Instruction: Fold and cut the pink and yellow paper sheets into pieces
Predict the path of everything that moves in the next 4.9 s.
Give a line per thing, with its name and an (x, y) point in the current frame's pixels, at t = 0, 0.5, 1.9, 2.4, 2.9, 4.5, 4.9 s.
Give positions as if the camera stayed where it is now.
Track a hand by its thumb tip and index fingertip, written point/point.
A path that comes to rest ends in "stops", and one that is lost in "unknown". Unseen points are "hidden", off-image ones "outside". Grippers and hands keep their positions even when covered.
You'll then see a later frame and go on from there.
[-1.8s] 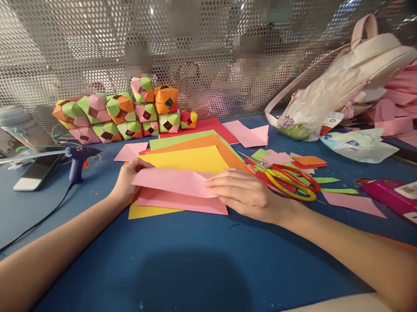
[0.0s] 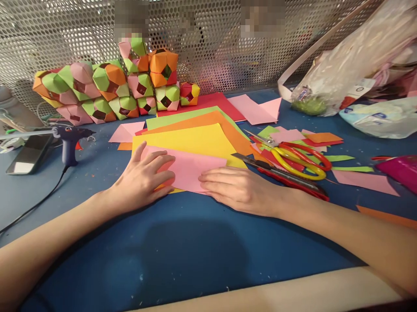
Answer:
pink paper sheet: (184, 171) (182, 168) (178, 163) (179, 167) (182, 170) stops
left hand: (172, 183)/(172, 180) (173, 184)/(174, 185) (176, 184)/(177, 184) (202, 225)/(194, 203) (203, 231)/(192, 203) (200, 230)/(191, 202) (198, 223)/(193, 200)
right hand: (210, 191)/(199, 190) (214, 189)/(200, 187) (231, 172)/(218, 177) (237, 174)/(217, 177) (236, 177)/(218, 181) unknown

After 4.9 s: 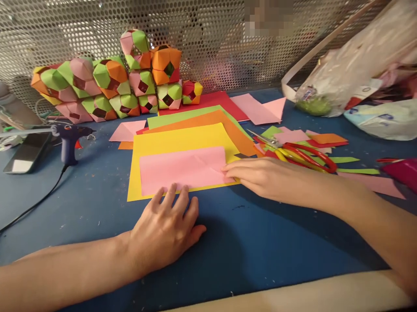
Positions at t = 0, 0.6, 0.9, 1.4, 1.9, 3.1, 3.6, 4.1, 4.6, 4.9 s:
pink paper sheet: (184, 171) (184, 168) (182, 169) (179, 167) (180, 170) (177, 176) (181, 174) (180, 174) (178, 181) (176, 181)
left hand: (201, 226)/(196, 201) (200, 214)/(195, 195) (210, 217)/(195, 188) (215, 224)/(194, 191) (214, 224)/(193, 191) (220, 241)/(193, 199) (218, 239)/(192, 200) (216, 238)/(194, 198) (217, 238)/(197, 202) (217, 236)/(198, 202)
right hand: (242, 175)/(226, 183) (211, 197)/(194, 180) (217, 188)/(201, 181) (181, 181)/(166, 174) (198, 172)/(192, 150) (137, 196)/(126, 171) (184, 172)/(173, 149) (186, 183)/(170, 163) (142, 200)/(125, 172) (124, 204)/(111, 176)

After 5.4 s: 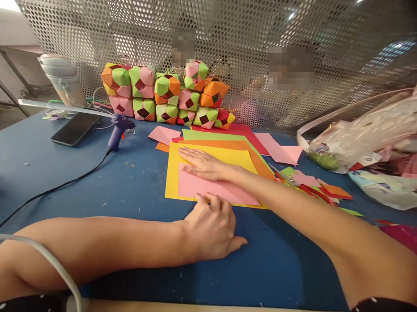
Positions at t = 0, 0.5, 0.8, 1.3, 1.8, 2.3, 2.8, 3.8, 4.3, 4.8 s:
pink paper sheet: (215, 185) (235, 176) (241, 185) (239, 186) (213, 222) (219, 173) (205, 174) (200, 179) (209, 177) (209, 174)
red and black utility knife: (315, 203) (315, 203) (315, 203) (315, 203) (315, 203) hidden hidden (324, 199) (311, 177) (305, 182)
left hand: (247, 243)/(224, 211) (235, 198)/(237, 187) (213, 150)/(210, 155) (223, 151)/(210, 161) (239, 175)/(220, 176) (205, 158)/(188, 160) (187, 157)/(179, 160) (210, 169)/(201, 156) (220, 199)/(218, 173) (220, 189)/(217, 171)
right hand: (182, 169)/(177, 153) (229, 158)/(226, 150) (244, 157)/(244, 152) (251, 159)/(246, 156) (253, 157)/(242, 155) (251, 147)/(252, 153) (239, 158)/(240, 163) (296, 204)/(295, 203) (281, 183)/(269, 179) (278, 189)/(268, 184)

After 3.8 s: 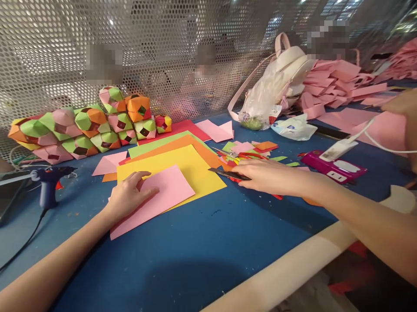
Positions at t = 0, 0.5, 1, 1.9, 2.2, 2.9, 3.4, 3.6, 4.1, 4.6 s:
pink paper sheet: (154, 198) (157, 195) (156, 192) (155, 187) (153, 184) (156, 181) (157, 183) (156, 185) (157, 181) (157, 181)
red and black utility knife: (235, 176) (208, 169) (212, 173) (211, 176) (209, 176) (212, 176) (214, 180) (214, 180) stops
left hand: (157, 186)/(150, 175) (172, 211)/(167, 186) (169, 203)/(166, 184) (169, 202)/(161, 173) (168, 200)/(160, 167) (162, 196)/(163, 168) (155, 200)/(164, 180) (153, 202)/(164, 184) (161, 196)/(165, 181) (158, 192)/(166, 184)
right hand: (237, 182)/(237, 181) (213, 173)/(207, 171) (217, 176)/(210, 175) (216, 178)/(205, 176) (216, 177)/(203, 173) (227, 179)/(208, 178) (228, 181)/(212, 183) (228, 182)/(213, 184) (220, 177)/(210, 178) (221, 178)/(211, 178)

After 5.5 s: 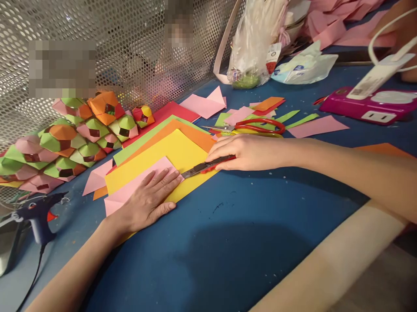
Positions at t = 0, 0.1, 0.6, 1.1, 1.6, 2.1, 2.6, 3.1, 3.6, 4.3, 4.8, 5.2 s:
red and black utility knife: (210, 165) (211, 165) (211, 165) (212, 168) (213, 176) (210, 182) (210, 184) (211, 184) (209, 184) (205, 191) (199, 194) (199, 194)
right hand: (215, 167)/(205, 168) (217, 167)/(205, 167) (218, 168)/(210, 170) (220, 171)/(210, 173) (220, 178)/(210, 181) (219, 185)/(211, 191) (220, 188)/(212, 192) (219, 187)/(211, 192) (220, 187)/(208, 190) (214, 193)/(205, 198) (208, 198)/(199, 202) (209, 198)/(200, 202)

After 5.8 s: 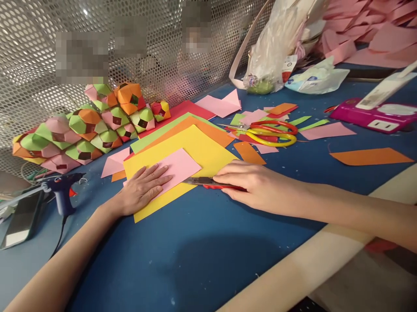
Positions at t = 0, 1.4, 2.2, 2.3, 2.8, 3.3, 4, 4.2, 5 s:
red and black utility knife: (214, 183) (205, 189) (193, 198) (195, 197) (184, 203) (182, 204) (180, 210) (177, 212) (169, 219)
right hand: (223, 185)/(215, 190) (216, 194)/(208, 196) (205, 201)/(197, 204) (204, 202)/(195, 205) (195, 206)/(187, 209) (195, 207)/(181, 207) (193, 212)/(177, 213) (188, 217)/(178, 219) (179, 225)/(171, 223)

